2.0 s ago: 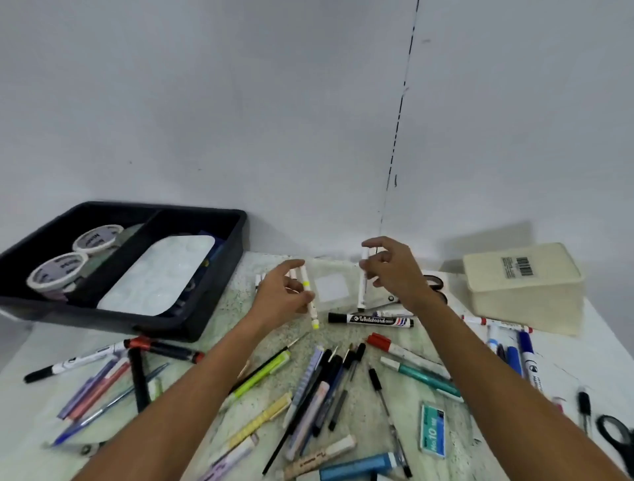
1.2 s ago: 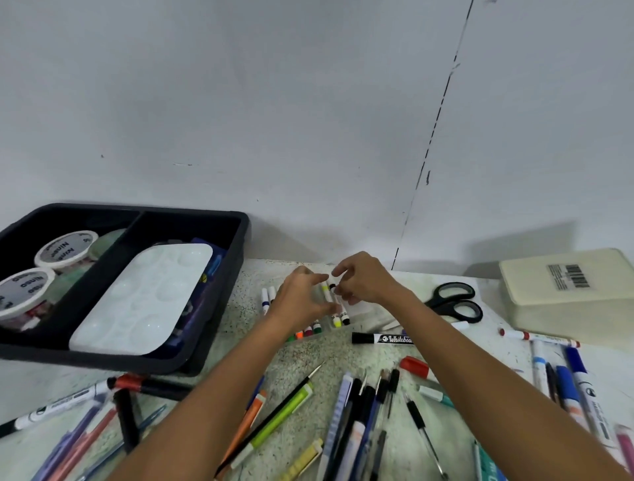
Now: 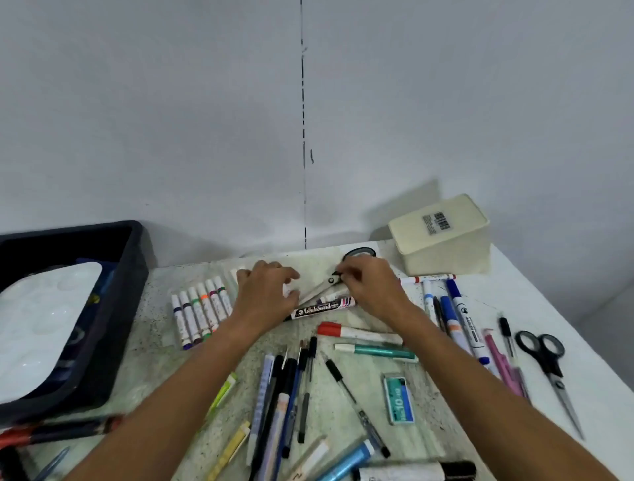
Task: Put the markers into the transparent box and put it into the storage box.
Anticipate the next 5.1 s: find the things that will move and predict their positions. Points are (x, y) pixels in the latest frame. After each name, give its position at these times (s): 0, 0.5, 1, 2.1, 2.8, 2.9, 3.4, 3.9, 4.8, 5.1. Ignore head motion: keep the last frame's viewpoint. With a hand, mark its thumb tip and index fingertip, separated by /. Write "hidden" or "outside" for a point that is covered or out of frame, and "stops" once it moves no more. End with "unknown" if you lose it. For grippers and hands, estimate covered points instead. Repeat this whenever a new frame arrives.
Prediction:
small white marker with purple end: (334, 295) (372, 286) hidden (255, 277) (263, 286) stops
small white marker with red end: (428, 279) (425, 278) (409, 289) (272, 274) (272, 284) stops
left hand: (298, 287)/(299, 272) (349, 288)/(353, 283) (369, 295)/(367, 294) (250, 262)/(239, 254) (273, 290)/(257, 268) (273, 290)/(257, 268) (273, 293)/(258, 275) (284, 291)/(280, 273) (417, 359)/(407, 305) (405, 344)/(393, 299)
right hand: (346, 273)/(335, 269) (440, 282)/(430, 274) (412, 285)/(406, 278) (265, 259)/(264, 251) (269, 285)/(262, 273) (268, 285)/(262, 273) (268, 284)/(262, 273) (332, 286)/(323, 280) (464, 323)/(457, 313) (425, 304)/(439, 279)

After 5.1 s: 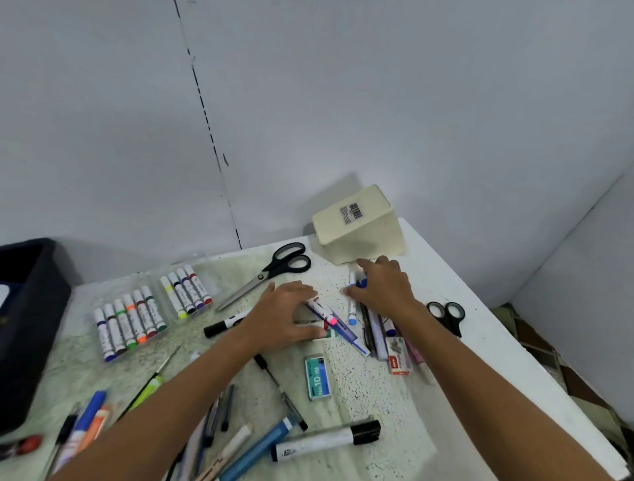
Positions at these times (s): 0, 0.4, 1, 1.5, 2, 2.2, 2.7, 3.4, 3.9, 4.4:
small white marker with pink end: (321, 311) (313, 304) (315, 308) (218, 264) (204, 273) (203, 279) (201, 278) (188, 291) (188, 291) hidden
small white marker with light blue end: (352, 300) (354, 304) (353, 313) (254, 259) (204, 261) (205, 268) (204, 270) (193, 287) (193, 287) hidden
transparent marker box: (162, 304) (162, 304) (162, 304) (162, 304) (162, 304) (162, 304) (162, 304) (162, 303) (146, 303) (157, 309)
left hand: (324, 327)/(316, 287) (309, 302)/(291, 277) (297, 300)/(295, 290) (196, 251)/(187, 238) (198, 257)/(191, 251) (204, 262)/(192, 250) (216, 287)/(201, 262) (149, 318)/(88, 308) (113, 282)/(54, 259) (153, 329)/(140, 295)
right hand: (344, 288)/(358, 264) (339, 292)/(347, 274) (337, 294)/(339, 284) (247, 243)/(245, 236) (199, 250)/(200, 242) (203, 261)/(201, 251) (211, 277)/(205, 262) (219, 273)/(213, 269) (205, 299)/(208, 289) (190, 278)/(166, 246)

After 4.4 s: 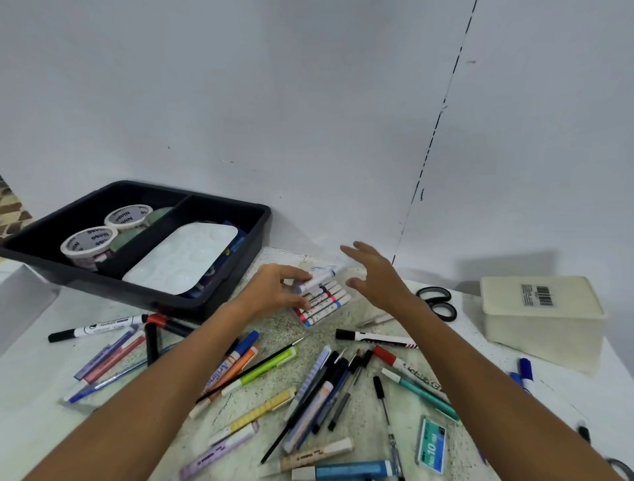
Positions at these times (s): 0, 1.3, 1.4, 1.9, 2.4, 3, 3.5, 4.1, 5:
transparent marker box: (320, 295) (308, 293) (308, 293) (306, 293) (316, 288) (271, 240) (165, 238) (141, 256) (134, 257)
left hand: (310, 308)/(310, 277) (290, 319)/(292, 292) (290, 319)/(292, 293) (290, 321)/(290, 298) (314, 316)/(306, 275) (286, 264)/(257, 230) (159, 263)/(171, 224) (139, 274)/(156, 256) (222, 287)/(234, 262)
right hand: (348, 282)/(342, 247) (333, 313)/(333, 298) (334, 311)/(335, 297) (335, 313)/(336, 298) (351, 302)/(346, 286) (289, 248)/(308, 219) (191, 234)/(212, 214) (167, 249)/(179, 251) (239, 275)/(238, 263)

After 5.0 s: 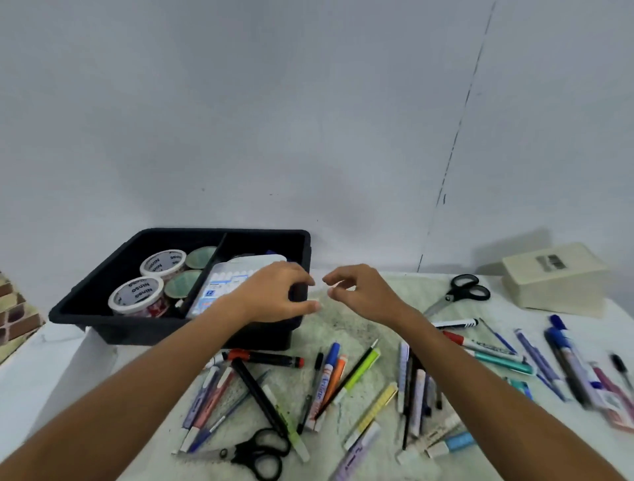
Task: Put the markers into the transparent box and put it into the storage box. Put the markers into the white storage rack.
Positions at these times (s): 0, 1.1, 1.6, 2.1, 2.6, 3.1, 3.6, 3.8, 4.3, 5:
white storage rack with compartments: (59, 372) (64, 401) (80, 410) (78, 400) (81, 342) (176, 227) (350, 234) (367, 256) (366, 260) (367, 254)
left hand: (320, 303)/(316, 281) (55, 437)/(2, 398) (21, 405)/(23, 391) outside/(10, 404) (65, 415)/outside (112, 262)/(137, 205) (351, 202)/(312, 155) (376, 230)/(344, 179) (384, 259)/(356, 210) (373, 264)/(345, 210)
right hand: (329, 290)/(322, 281) (82, 415)/(75, 371) (61, 388)/(65, 362) outside/(58, 374) (57, 334)/(75, 277) (191, 278)/(189, 165) (359, 253)/(369, 185) (375, 270)/(388, 209) (371, 285)/(382, 225) (372, 277)/(395, 232)

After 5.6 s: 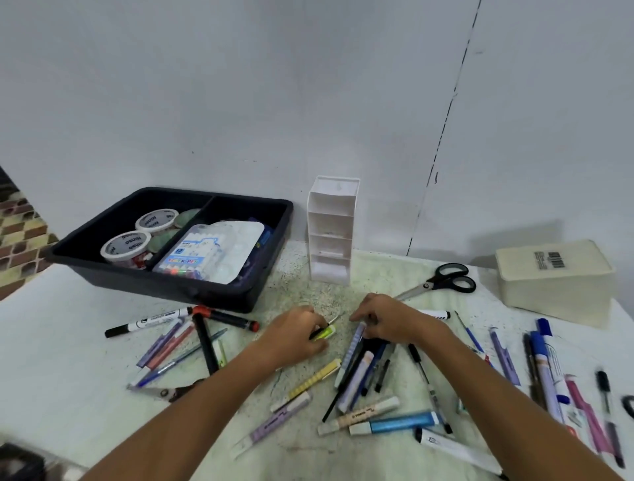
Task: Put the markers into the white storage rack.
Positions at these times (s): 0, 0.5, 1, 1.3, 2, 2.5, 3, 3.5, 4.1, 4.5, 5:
lime green highlighter: (323, 334) (325, 333) (310, 298) (311, 287) (328, 160) (341, 190) stops
pale blue patterned highlighter: (351, 352) (342, 348) (340, 291) (341, 274) (356, 156) (350, 188) stops
orange highlighter: (275, 351) (275, 351) (275, 351) (275, 351) (275, 351) (275, 351) (275, 351) (275, 351) (278, 351) (282, 335) (290, 246)
pale yellow highlighter: (308, 384) (308, 384) (308, 384) (308, 384) (308, 384) (308, 384) (308, 384) (308, 384) (289, 368) (289, 370) (300, 248)
left hand: (330, 337)/(328, 322) (327, 334)/(317, 337) (319, 280)/(320, 273) (321, 266)/(321, 257) (328, 156)/(327, 146) (332, 195)/(334, 188) (307, 303)/(309, 295) (297, 340)/(299, 323) (299, 328)/(292, 333) (298, 314)/(294, 319) (291, 234)/(292, 223)
right hand: (364, 331)/(348, 317) (361, 333)/(356, 326) (358, 275)/(360, 273) (360, 266)/(353, 256) (360, 151)/(361, 141) (347, 199)/(350, 180) (352, 270)/(349, 264) (286, 362)/(319, 345) (295, 351)/(313, 326) (295, 355)/(316, 336) (310, 246)/(318, 238)

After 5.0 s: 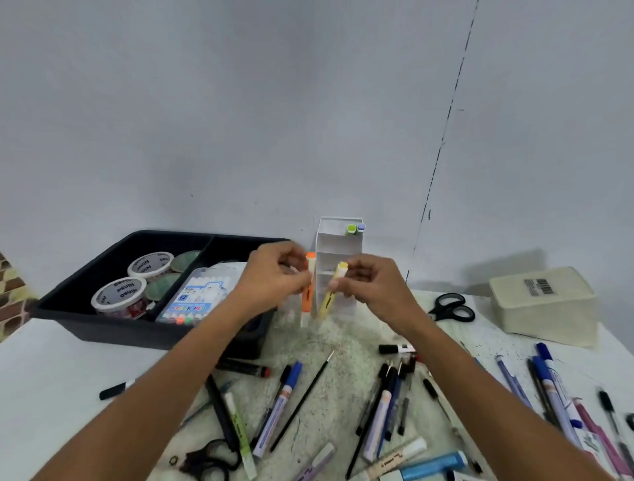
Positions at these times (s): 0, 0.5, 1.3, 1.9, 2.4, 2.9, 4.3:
orange highlighter: (308, 288) (329, 215) (326, 225) stops
pale yellow highlighter: (331, 292) (344, 212) (347, 208) (342, 228) stops
lilac highlighter: (316, 463) (316, 463) (316, 463) (316, 463) (316, 463) (328, 469) (348, 447)
beige highlighter: (389, 461) (389, 461) (389, 461) (389, 461) (389, 461) (389, 461) (412, 461)
left hand: (307, 275)/(308, 264) (331, 215)/(331, 210) (332, 229)/(330, 223) (323, 243)/(325, 224) (347, 424)/(342, 396) (338, 427)/(335, 411) (330, 431)/(334, 413)
right hand: (329, 287)/(336, 278) (341, 214)/(348, 208) (344, 207)/(350, 199) (357, 231)/(355, 216) (384, 369)/(376, 361) (372, 394)/(372, 376) (415, 449)/(408, 441)

